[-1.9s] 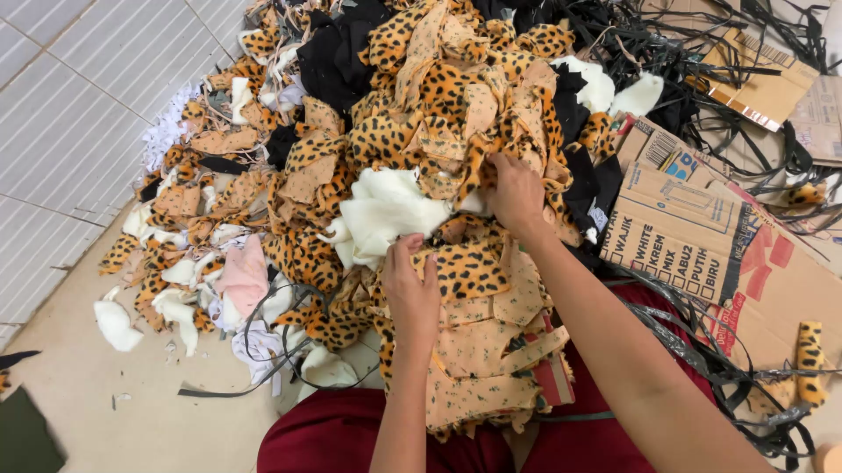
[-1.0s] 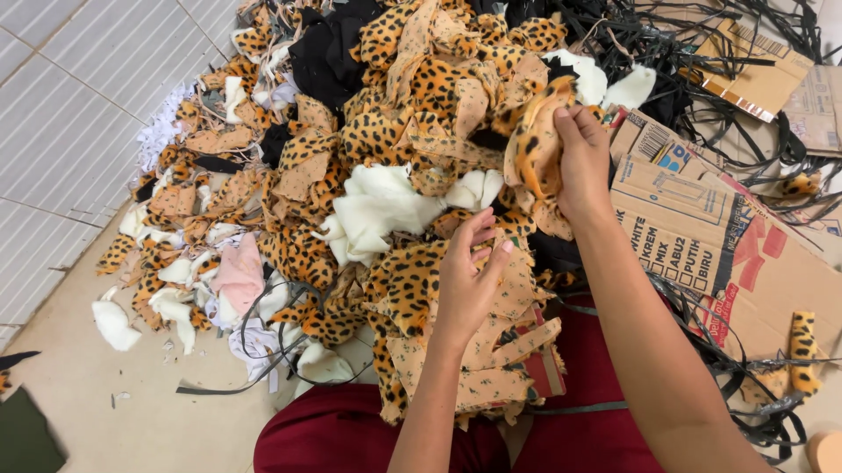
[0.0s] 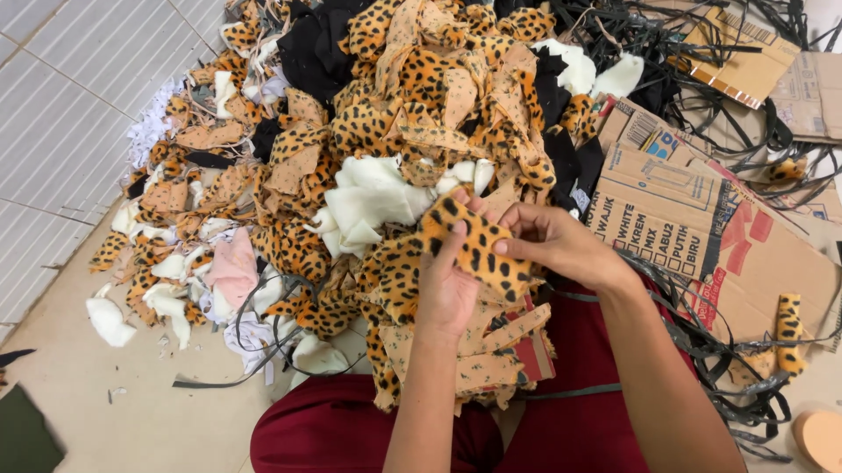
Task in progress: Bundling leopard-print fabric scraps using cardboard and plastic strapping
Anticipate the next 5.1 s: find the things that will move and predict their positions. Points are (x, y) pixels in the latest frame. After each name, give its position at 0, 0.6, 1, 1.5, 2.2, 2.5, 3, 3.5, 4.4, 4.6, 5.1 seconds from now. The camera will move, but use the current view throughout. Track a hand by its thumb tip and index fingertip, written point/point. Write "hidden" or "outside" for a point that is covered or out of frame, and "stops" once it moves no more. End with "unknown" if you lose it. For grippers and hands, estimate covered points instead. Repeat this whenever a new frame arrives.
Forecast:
long leopard-print fabric strip: (474, 244) (478, 244) (451, 273) (471, 331) (472, 327) (482, 324) (488, 323) (488, 321) (485, 321) (489, 316) (491, 303)
left hand: (458, 222)/(462, 199) (402, 230)/(397, 221) (364, 287)/(345, 265) (422, 405)/(398, 390) (461, 392)/(447, 377) (474, 398)/(452, 382) (496, 392)/(481, 371) (496, 394)/(479, 368) (481, 397)/(467, 368) (484, 399)/(462, 369) (465, 386)/(435, 354)
right hand: (494, 252)/(495, 247) (533, 235)/(529, 232) (554, 246)/(553, 254) (527, 249)/(521, 260) (499, 231)/(480, 224) (478, 230)/(478, 214) (481, 220)/(481, 205) (508, 256)/(518, 246) (512, 283)/(492, 255) (499, 336)/(456, 333) (471, 342)/(446, 330)

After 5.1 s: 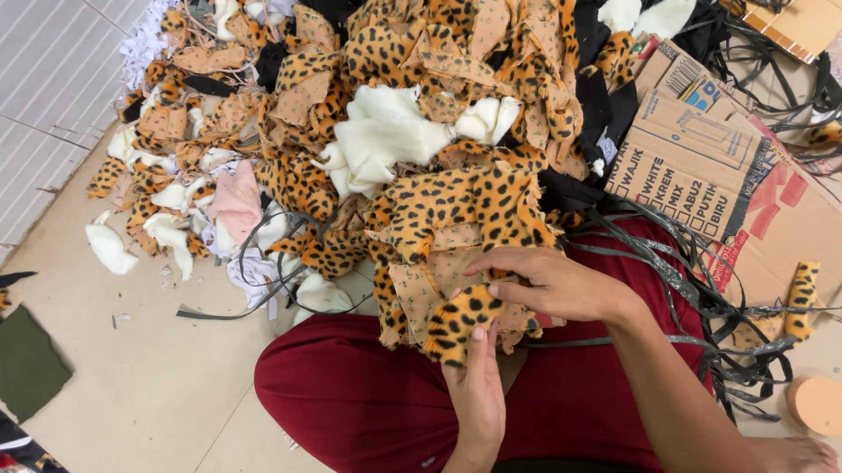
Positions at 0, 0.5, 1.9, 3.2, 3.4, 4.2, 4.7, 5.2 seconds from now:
long leopard-print fabric strip: (510, 250) (518, 265) (514, 260) (518, 233) (518, 234) (508, 238) stops
left hand: (477, 331)/(445, 300) (502, 338)/(485, 307) (503, 297)/(483, 270) (511, 263)/(510, 247) (513, 272)/(509, 256) (509, 291)/(502, 266) (486, 250)/(472, 219) (466, 239)/(442, 198)
right hand: (489, 287)/(462, 274) (527, 287)/(535, 240) (524, 281)/(546, 234) (515, 167)/(526, 156) (527, 179)/(548, 157) (521, 219)/(514, 207) (518, 197)/(510, 177) (470, 231)/(475, 188)

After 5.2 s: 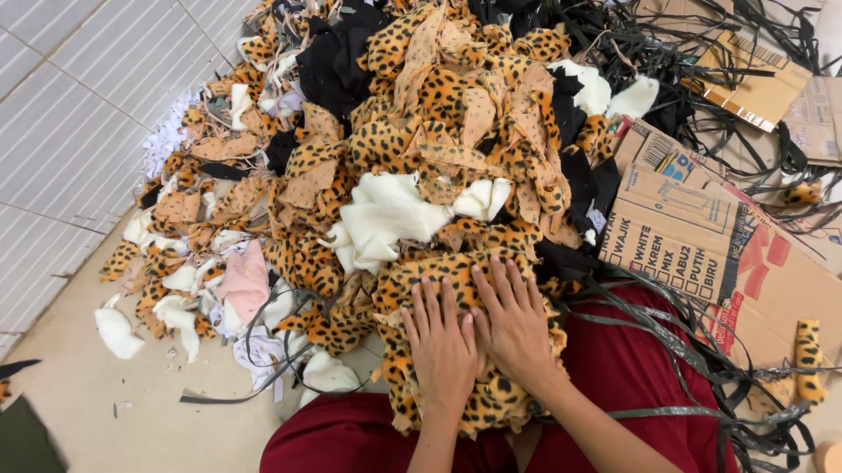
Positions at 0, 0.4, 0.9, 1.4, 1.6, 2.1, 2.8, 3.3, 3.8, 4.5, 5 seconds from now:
narrow leopard-print fabric scrap: (454, 154) (454, 154) (455, 149) (487, 224) (462, 278) (485, 329) (484, 330) (487, 335) (483, 329) (483, 329) hidden
small leopard-print fabric scrap: (441, 187) (441, 187) (441, 187) (441, 187) (441, 187) (441, 187) (441, 187) (441, 187) (441, 187) (439, 190) (467, 323)
left hand: (470, 316)/(445, 278) (464, 308)/(440, 275) (466, 282)/(448, 256) (474, 265)/(487, 244) (464, 281)/(467, 269) (473, 276)/(468, 281) (472, 276)/(457, 255) (479, 295)/(462, 261) (486, 329)/(474, 289) (456, 302)/(451, 278) (428, 288)/(457, 282)
right hand: (473, 308)/(476, 268) (466, 297)/(472, 262) (480, 154)/(472, 158) (489, 222)/(479, 228) (479, 311)/(468, 309) (501, 373)/(506, 390) (499, 378)/(503, 400) (500, 367)/(506, 377) (489, 315)/(487, 278) (458, 209)/(456, 176) (475, 319)/(452, 316)

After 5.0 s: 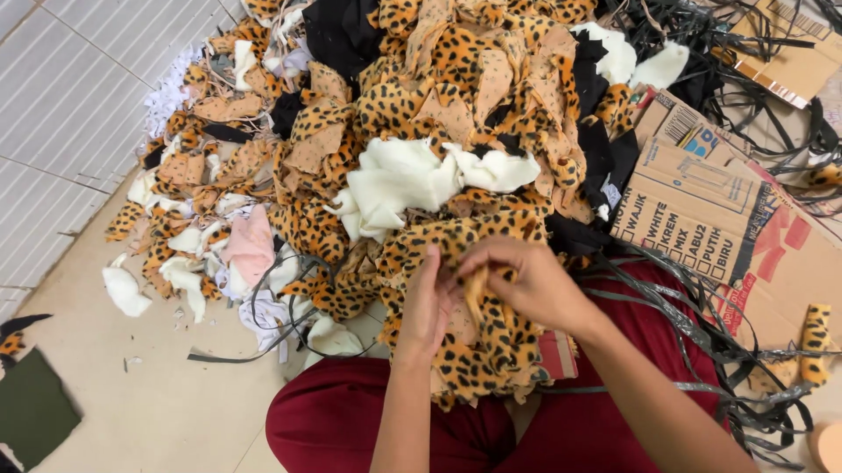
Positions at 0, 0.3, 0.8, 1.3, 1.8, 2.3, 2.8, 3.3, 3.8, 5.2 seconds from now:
small leopard-print fabric scrap: (474, 286) (453, 298) (460, 288) (460, 290) (468, 294) hidden hidden hidden hidden hidden
tan-backed leopard-print fabric scrap: (447, 114) (447, 114) (447, 114) (447, 114) (447, 114) (446, 112) (455, 132) (452, 303) (437, 323) hidden
left hand: (435, 252)/(464, 247) (452, 263)/(441, 242) (453, 262)/(446, 242) (453, 263)/(446, 242) (469, 281)/(462, 249) (479, 290)/(459, 252) (465, 261)/(446, 233) (459, 296)/(454, 285) (437, 348)/(439, 343) (478, 314)/(466, 276)
right hand: (481, 283)/(459, 279) (472, 333)/(465, 322) (476, 323)/(471, 320) (476, 336)/(471, 332) (487, 337)/(477, 331) (462, 150)/(466, 146) (474, 133)/(467, 127) (471, 302)/(450, 296) (437, 283)/(438, 282) (479, 300)/(476, 263)

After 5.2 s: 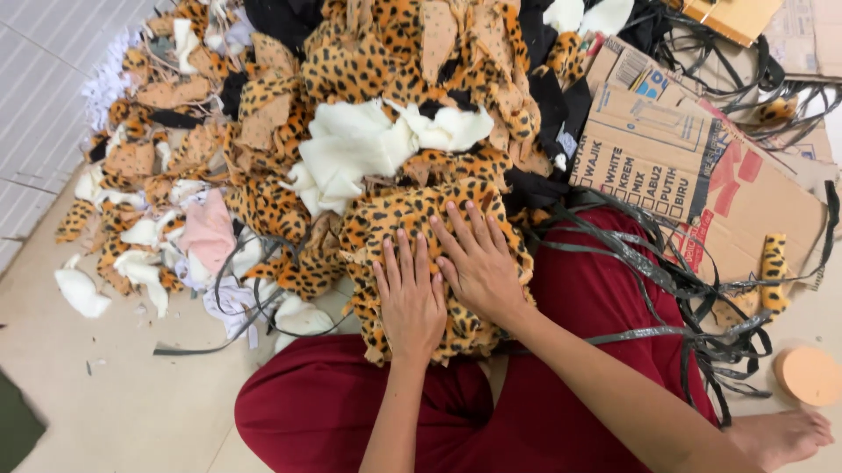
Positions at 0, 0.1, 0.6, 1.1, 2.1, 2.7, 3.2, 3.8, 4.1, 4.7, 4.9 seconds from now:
left hand: (437, 272)/(422, 233) (437, 270)/(422, 232) (408, 266)/(393, 237) (428, 280)/(411, 270) (398, 280)/(377, 270) (369, 295)/(362, 297) (414, 330)/(408, 335) (398, 341)/(402, 348) (401, 338)/(401, 345) (434, 293)/(419, 258) (455, 287)/(444, 249)
right hand: (436, 257)/(429, 218) (436, 255)/(429, 217) (451, 231)/(440, 209) (423, 255)/(433, 252) (426, 259)/(435, 254) (424, 267)/(429, 261) (415, 306)/(423, 304) (418, 309)/(423, 308) (420, 312)/(427, 311) (440, 282)/(428, 279) (474, 257)/(458, 247)

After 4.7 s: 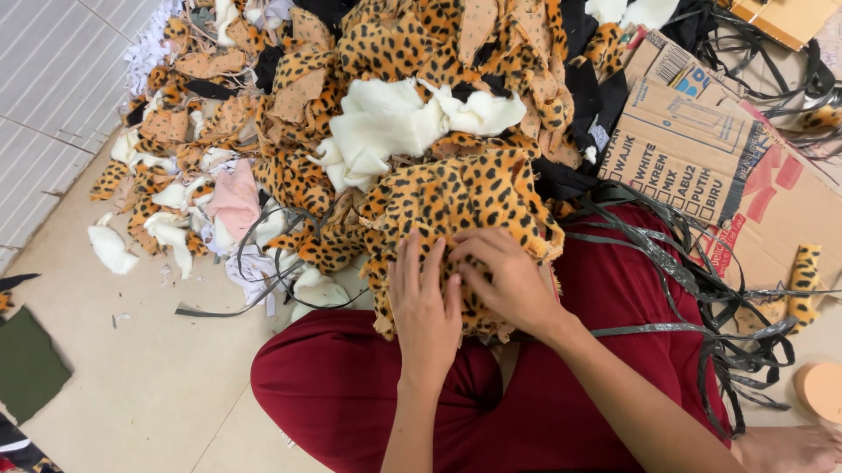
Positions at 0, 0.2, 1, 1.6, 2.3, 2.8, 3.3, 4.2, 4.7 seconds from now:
left hand: (454, 275)/(443, 239) (476, 271)/(467, 233) (501, 288)/(478, 245) (481, 245)/(458, 216) (496, 234)/(479, 197) (503, 238)/(476, 196) (505, 239)/(478, 194) (462, 225)/(450, 185) (608, 190)/(610, 163)
right hand: (462, 265)/(449, 261) (497, 243)/(482, 232) (498, 251)/(484, 244) (511, 204)/(498, 189) (487, 177)/(484, 166) (526, 253)/(533, 240) (521, 232)/(522, 227) (461, 221)/(467, 180) (705, 202)/(720, 175)

